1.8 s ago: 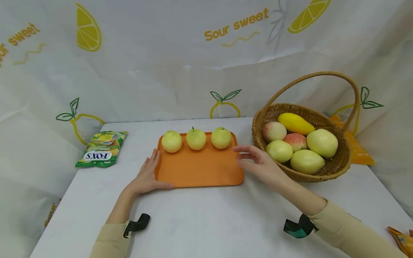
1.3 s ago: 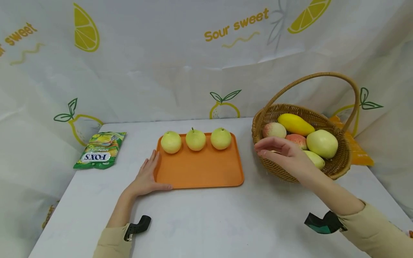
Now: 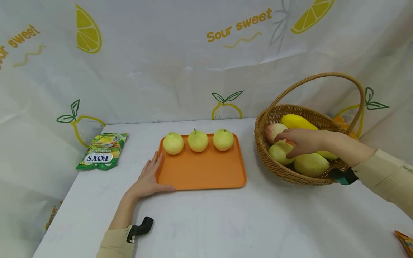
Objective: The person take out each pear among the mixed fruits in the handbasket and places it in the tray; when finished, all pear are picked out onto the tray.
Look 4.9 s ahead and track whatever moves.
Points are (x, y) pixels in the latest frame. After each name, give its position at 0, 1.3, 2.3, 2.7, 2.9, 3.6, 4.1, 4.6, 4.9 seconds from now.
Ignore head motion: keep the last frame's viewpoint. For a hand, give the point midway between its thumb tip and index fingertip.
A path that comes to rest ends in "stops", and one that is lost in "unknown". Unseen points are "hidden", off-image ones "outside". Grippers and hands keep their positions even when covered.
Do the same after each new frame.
pale yellow pear: (281, 153) (279, 154) (284, 144) (283, 142) (281, 143) (270, 141) (248, 151) (226, 164) (217, 166)
right hand: (285, 152) (280, 160) (287, 142) (289, 138) (289, 139) (278, 138) (254, 147) (232, 161) (221, 164)

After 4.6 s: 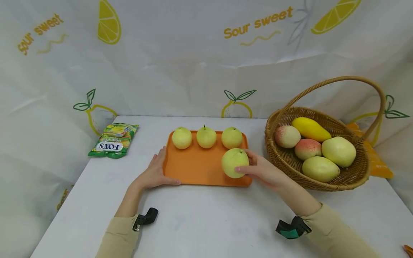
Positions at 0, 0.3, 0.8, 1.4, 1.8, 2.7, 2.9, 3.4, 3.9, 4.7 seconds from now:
pale yellow pear: (235, 163) (225, 164) (213, 166) (203, 167) (197, 167) (183, 167) (181, 166) (177, 164) stops
right hand: (240, 160) (230, 162) (217, 164) (206, 165) (200, 164) (186, 164) (184, 164) (180, 162) (186, 163) (210, 173)

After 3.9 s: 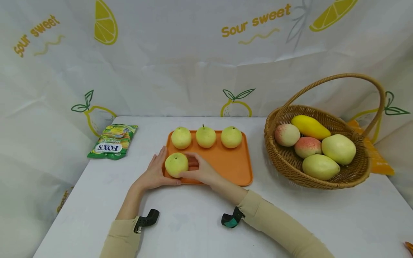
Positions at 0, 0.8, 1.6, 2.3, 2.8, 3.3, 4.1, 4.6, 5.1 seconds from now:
pale yellow pear: (321, 167) (321, 167) (321, 167) (321, 167) (321, 167) (321, 167) (321, 167) (315, 167) (308, 165)
right hand: (186, 163) (210, 173) (231, 176) (249, 178) (276, 171) (303, 157) (315, 162) (316, 168) (307, 164)

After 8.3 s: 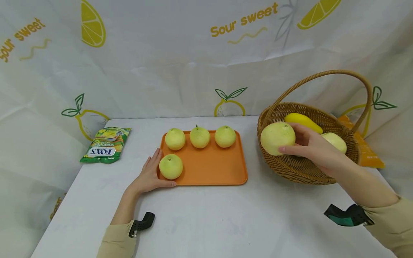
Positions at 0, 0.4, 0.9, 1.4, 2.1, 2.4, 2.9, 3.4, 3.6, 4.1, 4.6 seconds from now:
pale yellow pear: (278, 138) (264, 143) (246, 153) (236, 161) (227, 166) (223, 167) (215, 168) (208, 169) (204, 169) (200, 167) (199, 168)
right hand: (286, 136) (271, 139) (252, 151) (242, 158) (232, 164) (228, 164) (219, 165) (211, 167) (208, 167) (203, 165) (204, 167)

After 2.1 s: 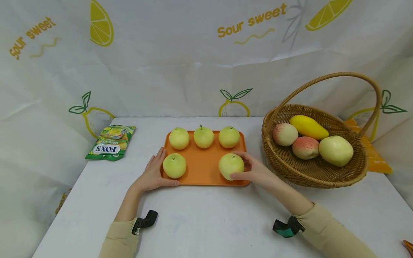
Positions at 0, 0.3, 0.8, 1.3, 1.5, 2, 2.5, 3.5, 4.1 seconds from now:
pale yellow pear: (231, 166) (227, 167) (219, 168) (211, 169) (208, 169) (204, 167) stops
right hand: (236, 164) (232, 165) (223, 166) (215, 167) (211, 167) (207, 165) (208, 167) (216, 168) (231, 167)

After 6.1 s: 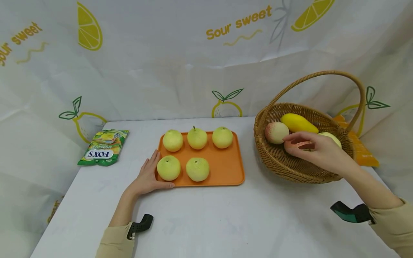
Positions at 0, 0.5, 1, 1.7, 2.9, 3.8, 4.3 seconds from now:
large pale yellow pear: (328, 143) (328, 143) (328, 143) (324, 152) (301, 148) (284, 141) (272, 141)
right hand: (293, 147) (309, 144) (316, 144) (319, 150) (302, 144) (290, 134) (278, 135)

